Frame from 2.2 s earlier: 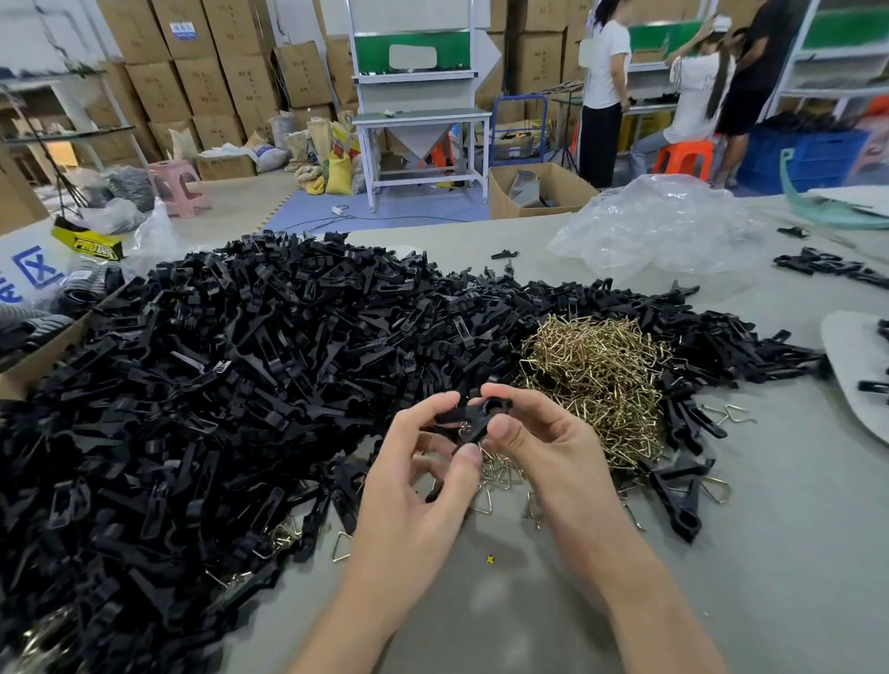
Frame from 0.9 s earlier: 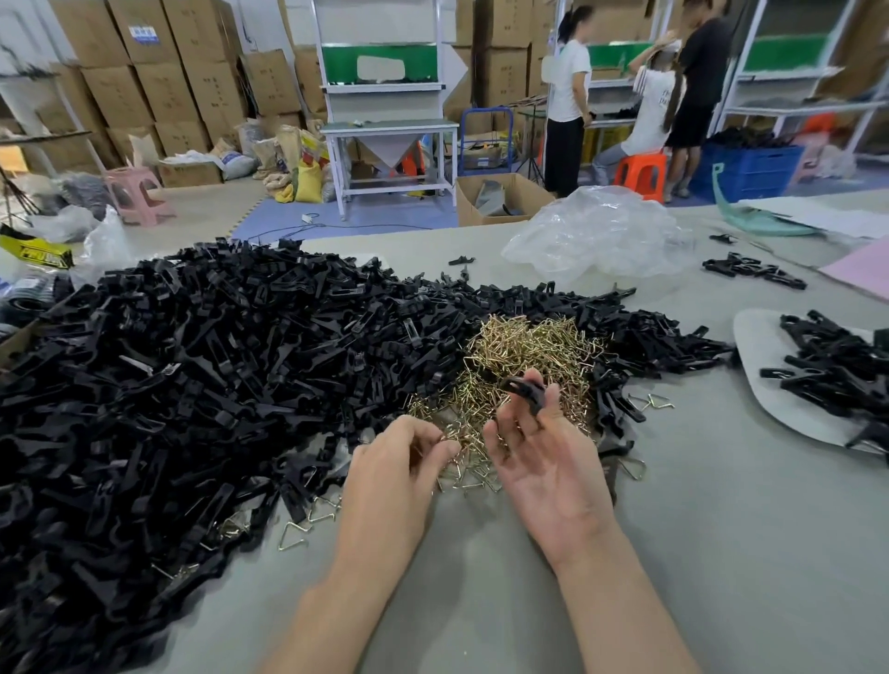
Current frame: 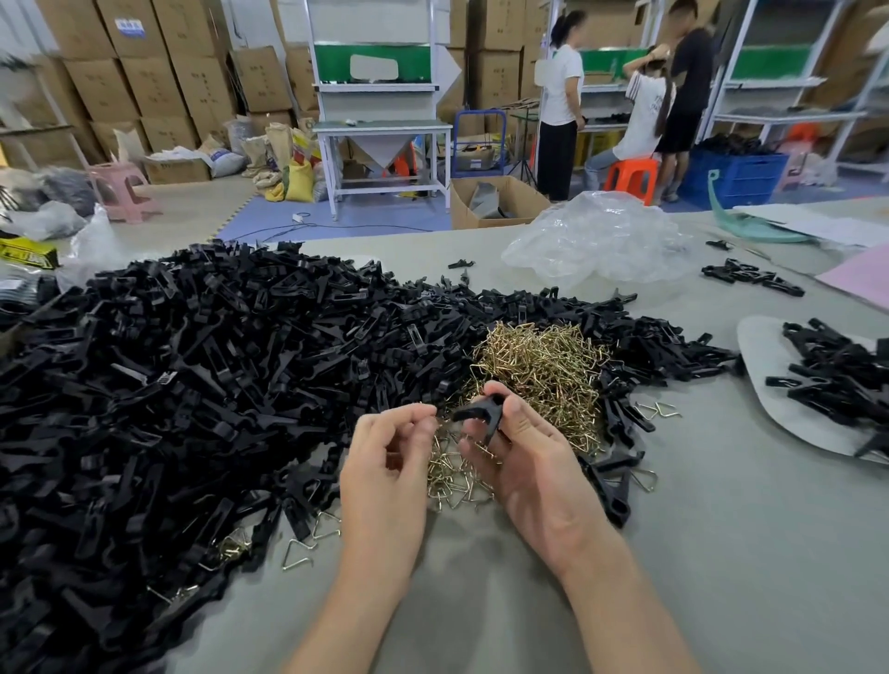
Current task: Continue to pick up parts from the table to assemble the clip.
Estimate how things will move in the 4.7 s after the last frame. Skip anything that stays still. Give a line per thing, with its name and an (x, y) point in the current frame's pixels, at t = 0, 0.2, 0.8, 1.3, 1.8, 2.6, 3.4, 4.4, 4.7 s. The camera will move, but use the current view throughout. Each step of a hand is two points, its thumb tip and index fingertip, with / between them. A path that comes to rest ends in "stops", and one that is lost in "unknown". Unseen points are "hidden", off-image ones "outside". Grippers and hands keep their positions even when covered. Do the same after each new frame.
black plastic clip: (482, 413) (501, 403) (488, 417) (476, 427) (505, 443) (493, 448) (469, 432) hidden hidden
gold wire spring: (439, 424) (460, 434) (480, 438) (476, 451) (508, 458) hidden hidden hidden hidden
left hand: (427, 420)/(439, 412) (449, 431)/(460, 434) (469, 438)/(484, 457) (469, 444)/(478, 463) (505, 468)/(493, 453) (482, 490)/(478, 443) (466, 453)/(468, 411) (870, 330)/(795, 319) (687, 428)/(665, 397)
right hand: (500, 402)/(478, 386) (519, 395)/(502, 377) (505, 401)/(476, 388) (491, 409)/(464, 396) (503, 405)/(496, 417) (485, 419)/(478, 427) (482, 416)/(451, 389) outside/(849, 400) (755, 409)/(763, 378)

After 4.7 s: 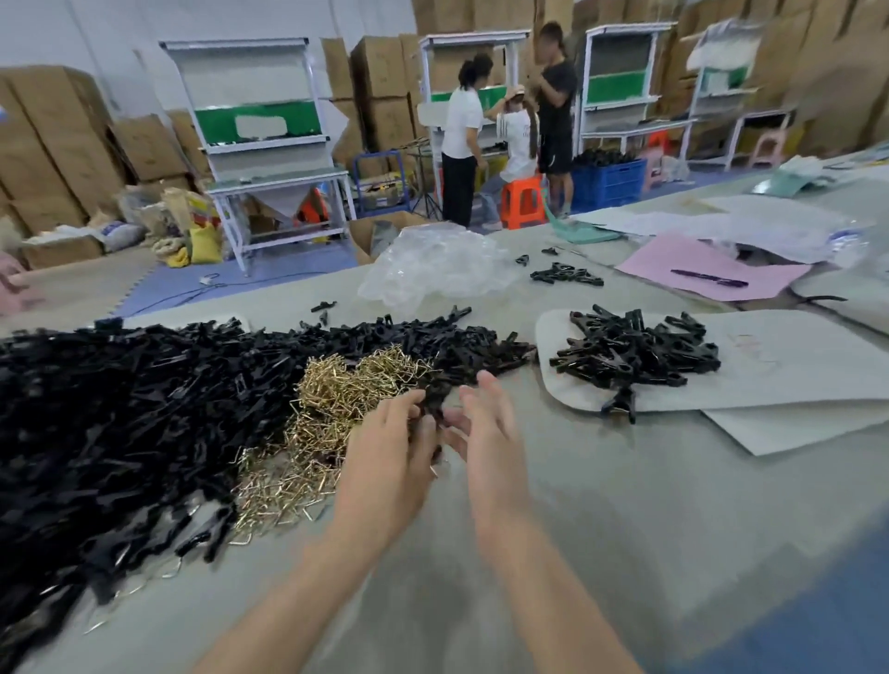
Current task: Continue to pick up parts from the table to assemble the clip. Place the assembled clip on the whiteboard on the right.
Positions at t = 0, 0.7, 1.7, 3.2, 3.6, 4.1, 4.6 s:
black plastic clip: hidden hidden hidden (227, 455) (204, 466) (203, 471) (208, 475)
left hand: (428, 419)/(424, 396) (206, 491)/(195, 460) (169, 461)/(172, 436) (187, 478)/(187, 458) (188, 479)/(190, 458) (191, 482)/(196, 469) (191, 483)/(198, 468)
right hand: (466, 392)/(472, 366) (260, 463)/(241, 432) (269, 443)/(245, 423) (222, 469)/(209, 454) (212, 476)/(194, 464) (211, 483)/(189, 468) (210, 470)/(198, 455)

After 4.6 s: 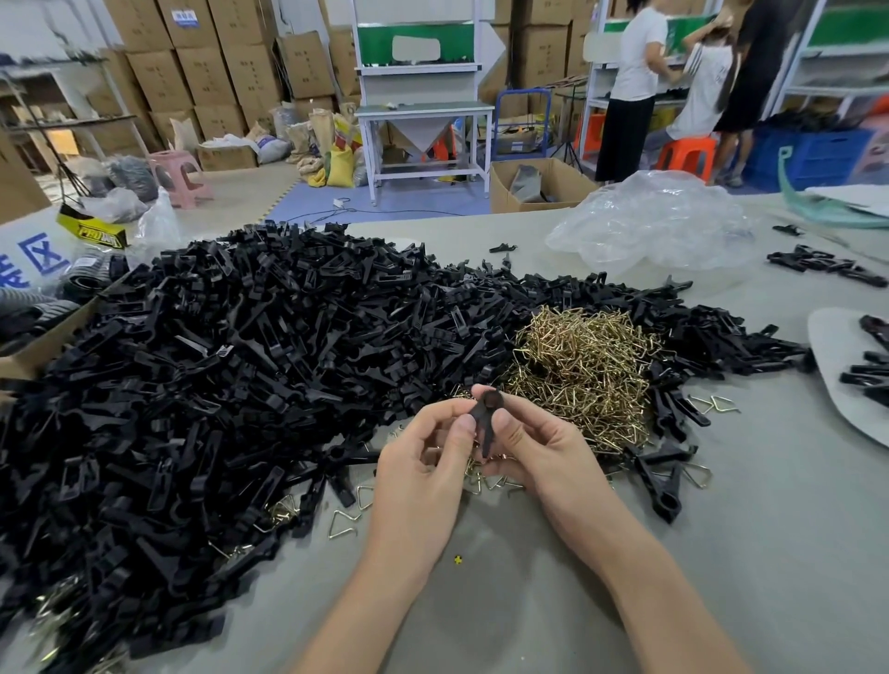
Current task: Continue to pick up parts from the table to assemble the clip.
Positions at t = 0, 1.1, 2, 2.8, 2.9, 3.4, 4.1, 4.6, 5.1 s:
black plastic clip: (486, 417) (517, 400) (523, 393) (497, 405) (498, 404) (501, 415) (513, 443) (492, 415) (628, 398)
gold wire spring: hidden (458, 416) (495, 433) (481, 417) (484, 415) (502, 429) hidden hidden hidden
left hand: (467, 420)/(483, 409) (453, 415)/(460, 421) (495, 430)/(495, 458) (488, 424)/(494, 452) (486, 426)/(491, 449) (513, 435)/(510, 420) (506, 458)/(517, 443) (489, 425)/(514, 444) (657, 420)/(616, 388)
right hand: (491, 413)/(469, 391) (531, 387)/(505, 384) (539, 385)/(502, 376) (511, 399)/(465, 393) (508, 401)/(465, 395) (509, 402)/(478, 383) (516, 408)/(496, 423) (501, 405)/(478, 385) (649, 393)/(634, 363)

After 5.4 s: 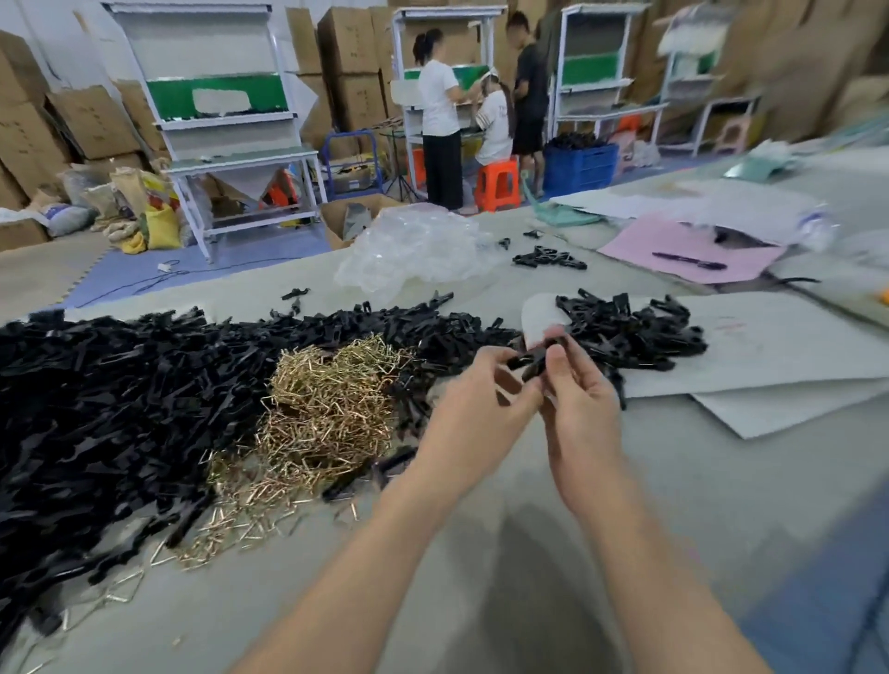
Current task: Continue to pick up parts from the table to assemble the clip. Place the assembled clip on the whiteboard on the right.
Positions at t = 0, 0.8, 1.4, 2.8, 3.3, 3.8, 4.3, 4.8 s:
black plastic clip half: hidden hidden hidden (160, 496) (280, 431) (286, 427) (282, 432) (260, 445)
left hand: (538, 379)/(518, 355) (259, 495)/(255, 460) (188, 518)/(170, 507) (158, 498)/(143, 472) (195, 475)/(199, 451) (246, 409)/(234, 387) (233, 407)/(227, 403) (197, 424)/(168, 418)
right hand: (546, 352)/(542, 333) (350, 437)/(345, 392) (268, 463)/(237, 439) (184, 486)/(186, 481) (264, 445)/(260, 438) (270, 441)/(272, 420) (268, 443)/(266, 425) (248, 458)/(247, 438)

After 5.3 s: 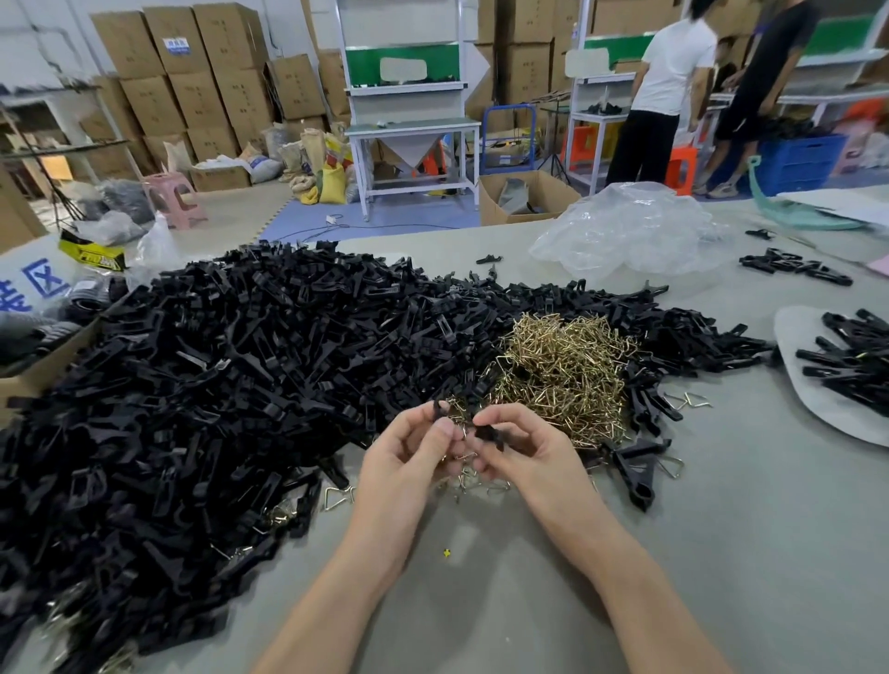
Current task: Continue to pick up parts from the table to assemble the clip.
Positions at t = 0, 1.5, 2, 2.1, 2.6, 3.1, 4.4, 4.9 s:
black plastic clip half: (488, 434) (477, 421) (474, 426) (474, 426) (475, 428) (471, 431) (465, 445) (457, 439)
black plastic clip half: (439, 413) (445, 425) (455, 426) (455, 426) (456, 429) (458, 432) (463, 443) (450, 431)
left hand: (448, 426)/(451, 412) (448, 440)/(449, 400) (453, 442)/(451, 413) (455, 442)/(452, 416) (457, 444)/(454, 418) (454, 446)/(458, 427) (471, 473)/(478, 406) (479, 452)/(462, 419)
right hand: (472, 444)/(473, 426) (470, 445)/(471, 393) (471, 445)/(472, 397) (470, 445)/(471, 398) (471, 447)/(469, 401) (467, 452)/(461, 410) (468, 444)/(441, 428) (471, 430)/(436, 423)

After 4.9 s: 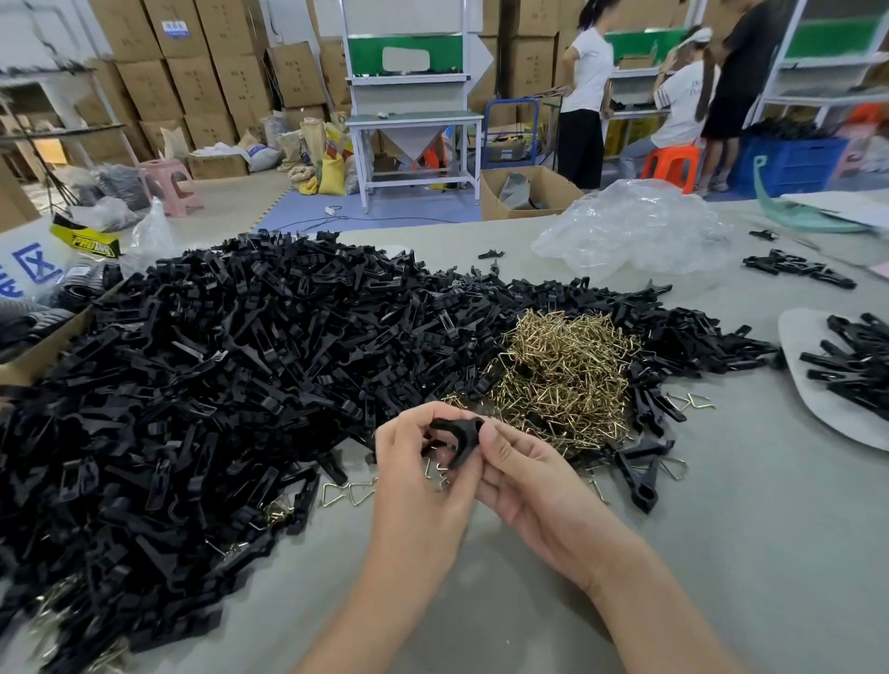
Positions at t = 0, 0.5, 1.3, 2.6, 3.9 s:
black plastic clip half: (461, 436) (582, 384) (590, 393) (520, 408) (499, 425)
black plastic clip half: (454, 428) (578, 382) (584, 393) (514, 408) (492, 427)
left hand: (483, 450)/(468, 416) (515, 413)/(524, 392) (480, 389)/(484, 371) (457, 437)/(476, 412) (427, 428)/(462, 415)
right hand: (475, 427)/(439, 420) (617, 376)/(575, 382) (622, 377)/(582, 371) (542, 381)/(508, 388) (514, 392)/(481, 405)

